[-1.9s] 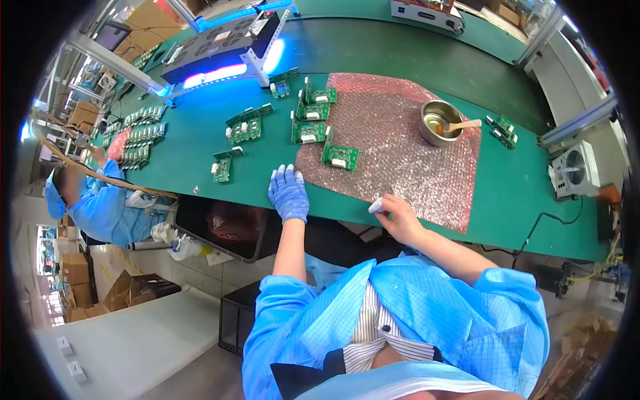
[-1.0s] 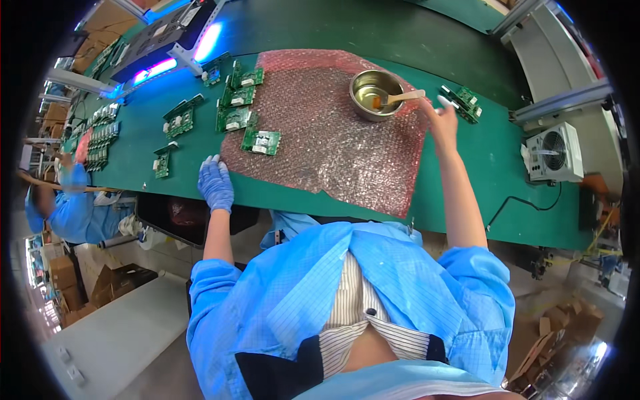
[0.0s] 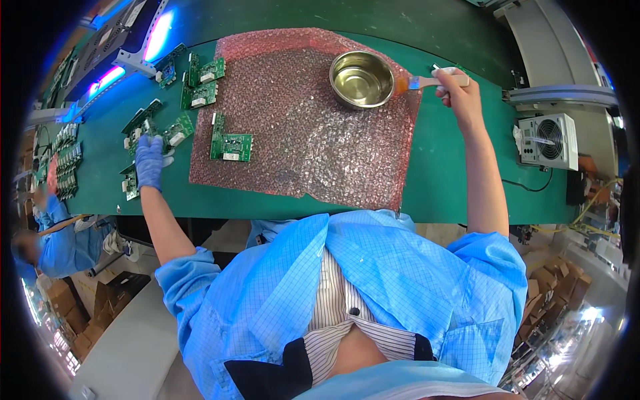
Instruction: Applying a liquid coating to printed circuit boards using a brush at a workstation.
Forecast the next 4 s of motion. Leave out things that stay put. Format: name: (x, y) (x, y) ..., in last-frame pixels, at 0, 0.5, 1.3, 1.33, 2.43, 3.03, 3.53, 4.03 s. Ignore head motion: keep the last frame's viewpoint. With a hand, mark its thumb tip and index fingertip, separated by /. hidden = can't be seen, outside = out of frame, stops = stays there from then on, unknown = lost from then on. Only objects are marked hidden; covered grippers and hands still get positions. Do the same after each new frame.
wooden-handled brush: (425, 82) (407, 84) (357, 67) (357, 68) (355, 96) (358, 88) (350, 80) (369, 77)
green circuit board: (177, 131) (252, 98) (314, 96) (316, 96) (304, 78) (306, 73) (301, 56) (240, 15)
left hand: (161, 134)/(160, 137) (226, 111)/(216, 106) (295, 68)/(302, 66) (297, 69)/(304, 66) (287, 64)/(288, 59) (284, 65)/(283, 56) (279, 61)/(274, 53) (222, 18)/(217, 22)
right hand: (439, 70)/(433, 73) (419, 82)/(418, 84) (379, 70)/(370, 64) (376, 71)/(366, 64) (364, 100)/(359, 96) (373, 84)/(368, 81) (357, 83)/(357, 86) (386, 82)/(384, 77)

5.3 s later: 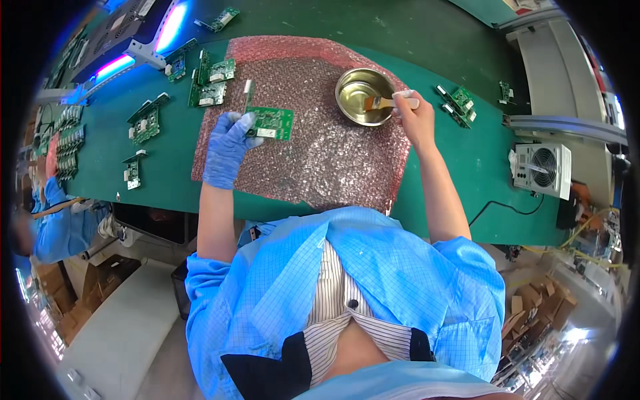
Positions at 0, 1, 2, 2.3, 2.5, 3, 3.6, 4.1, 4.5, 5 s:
wooden-handled brush: (388, 103) (384, 98) (353, 115) (380, 101) (373, 115) (369, 114) (365, 110) (368, 101) (367, 98) (378, 93)
green circuit board: (269, 123) (338, 117) (327, 104) (332, 107) (328, 101) (324, 90) (320, 89) (318, 82) (308, 46) (257, 9)
left hand: (246, 120)/(241, 119) (322, 87)/(326, 85) (315, 86)/(315, 80) (317, 86)/(318, 80) (310, 83)/(314, 76) (301, 81)/(301, 74) (299, 79)/(299, 72) (294, 75)/(294, 67) (287, 38)/(282, 38) (245, 31)/(238, 31)
right hand: (397, 95)/(395, 99) (402, 107)/(396, 96) (366, 120)/(363, 110) (390, 107)/(386, 103) (386, 115)/(381, 112) (380, 112)/(377, 109) (373, 119)/(372, 111) (381, 103)/(378, 105) (392, 104)/(387, 100) (405, 103)/(404, 96)

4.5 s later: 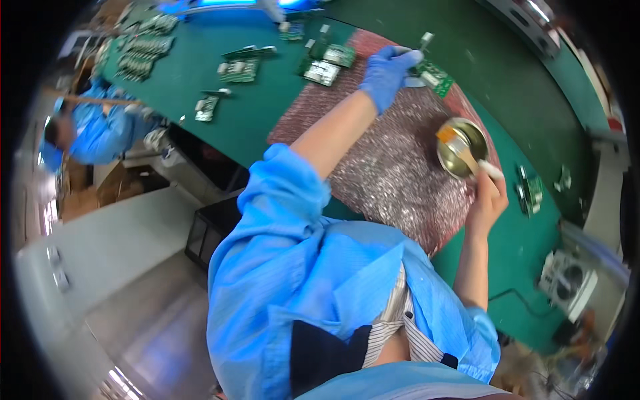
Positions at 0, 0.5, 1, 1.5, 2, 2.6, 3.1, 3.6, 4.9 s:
wooden-handled brush: (464, 153) (473, 151) (480, 149) (471, 162) (511, 190) (471, 165) (472, 178) (467, 181) (464, 158)
green circuit board: (434, 77) (396, 13) (396, 13) hidden hidden hidden hidden hidden hidden
green circuit board: (321, 72) (321, 72) (321, 72) (332, 82) (417, 130) (432, 166) (431, 145) (433, 143) (424, 69)
left hand: (418, 58)/(412, 55) (377, 27)/(369, 24) (306, 66)/(296, 67) (304, 86)/(303, 81) (406, 109)/(409, 101) (438, 137)/(440, 131) (428, 125)/(430, 117) (428, 125)/(430, 115) (406, 54)/(403, 52)
right hand: (482, 170)/(479, 164) (492, 173)/(493, 165) (498, 168)/(498, 159) (483, 163)/(481, 161) (525, 194)/(521, 191) (486, 177)/(483, 167) (484, 187)/(481, 180) (476, 188)/(476, 179) (479, 170)/(476, 165)

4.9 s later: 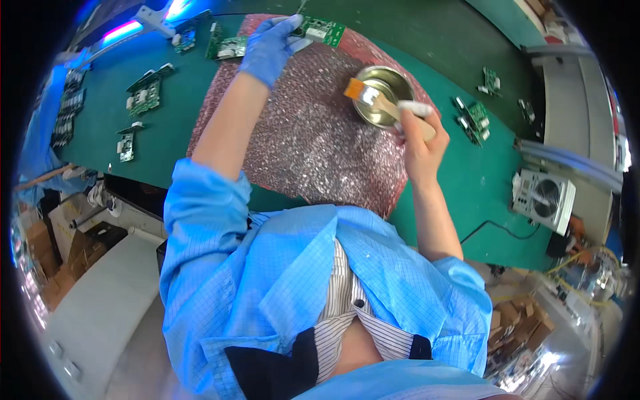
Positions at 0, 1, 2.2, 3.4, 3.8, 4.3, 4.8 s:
wooden-handled brush: (385, 105) (404, 109) (400, 107) (384, 110) (398, 104) (399, 108) (385, 114)
green circuit board: (321, 31) outside stops
green circuit board: (231, 48) (219, 38) (354, 119) (349, 109) (349, 101) (346, 78) (347, 68)
left hand: (298, 23)/(295, 22) (194, 48)/(198, 52) (346, 85)/(350, 81) (339, 81)/(341, 73) (331, 76)/(335, 69) (317, 70)/(319, 61) (322, 61)/(318, 54)
right hand: (406, 112)/(401, 108) (418, 107)/(414, 107) (420, 114)/(412, 105) (393, 117)/(391, 107) (414, 113)/(408, 106) (410, 115)/(405, 113) (401, 112)/(397, 111)

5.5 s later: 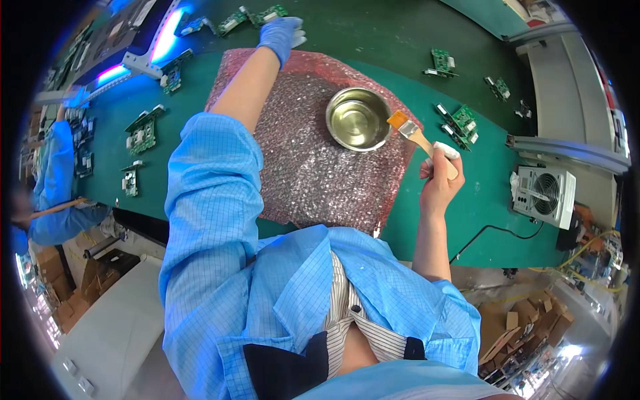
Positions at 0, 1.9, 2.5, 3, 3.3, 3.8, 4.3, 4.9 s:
wooden-handled brush: (421, 141) (413, 129) (372, 129) (358, 136) (363, 145) (355, 155) (357, 149) (348, 145)
green circuit board: (441, 63) (252, 112) (304, 157) (311, 154) (310, 146) (307, 142) (308, 130) (312, 104)
left hand: (304, 20)/(303, 20) (229, 108)/(232, 107) (294, 115)/(306, 108) (304, 115)/(311, 108) (305, 111)/(307, 103) (301, 112)/(303, 103) (295, 107)/(297, 95) (290, 88)/(290, 78)
right hand: (439, 150)/(435, 147) (424, 125)/(419, 125) (395, 137)/(387, 124) (372, 139)/(370, 134) (378, 148)/(374, 141) (366, 154)/(363, 147) (374, 149)/(370, 145) (358, 143)/(357, 145)

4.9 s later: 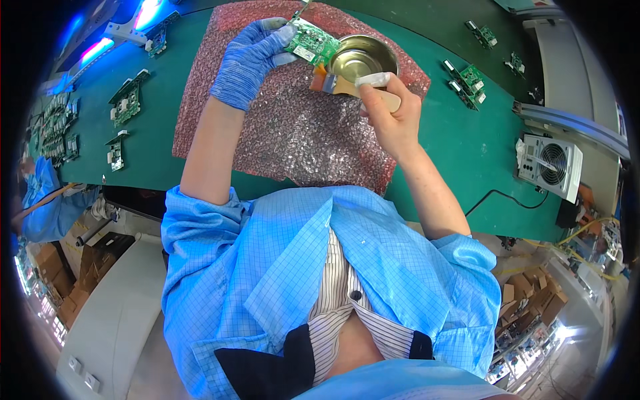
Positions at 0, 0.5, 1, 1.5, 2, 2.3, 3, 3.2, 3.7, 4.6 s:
wooden-handled brush: (352, 89) (459, 69) (457, 53) (462, 40) outside (357, 0) (387, 72) (419, 77) (393, 67) (374, 75)
green circuit board: (312, 43) outside outside outside outside outside hidden hidden hidden hidden
green circuit board: (469, 78) hidden hidden hidden (330, 40) (255, 40) (281, 66) (285, 61) (324, 75) (323, 75)
left hand: (287, 32)/(286, 24) outside (266, 6)/(264, 6) (309, 39)/(310, 36) (356, 62)/(333, 31) (271, 49)/(236, 34) (245, 60)/(251, 52) (251, 54)/(259, 48) (301, 47)/(310, 45) (305, 51)/(311, 43)
right hand: (364, 86)/(362, 89) (451, 79)/(455, 76) (449, 66)/(453, 53) (453, 51)/(459, 41) (330, 33)/(346, 10) (351, 30)/(363, 13) (401, 66)/(400, 67) (434, 72)/(430, 74) (418, 75)/(411, 63) (395, 81)/(387, 73)

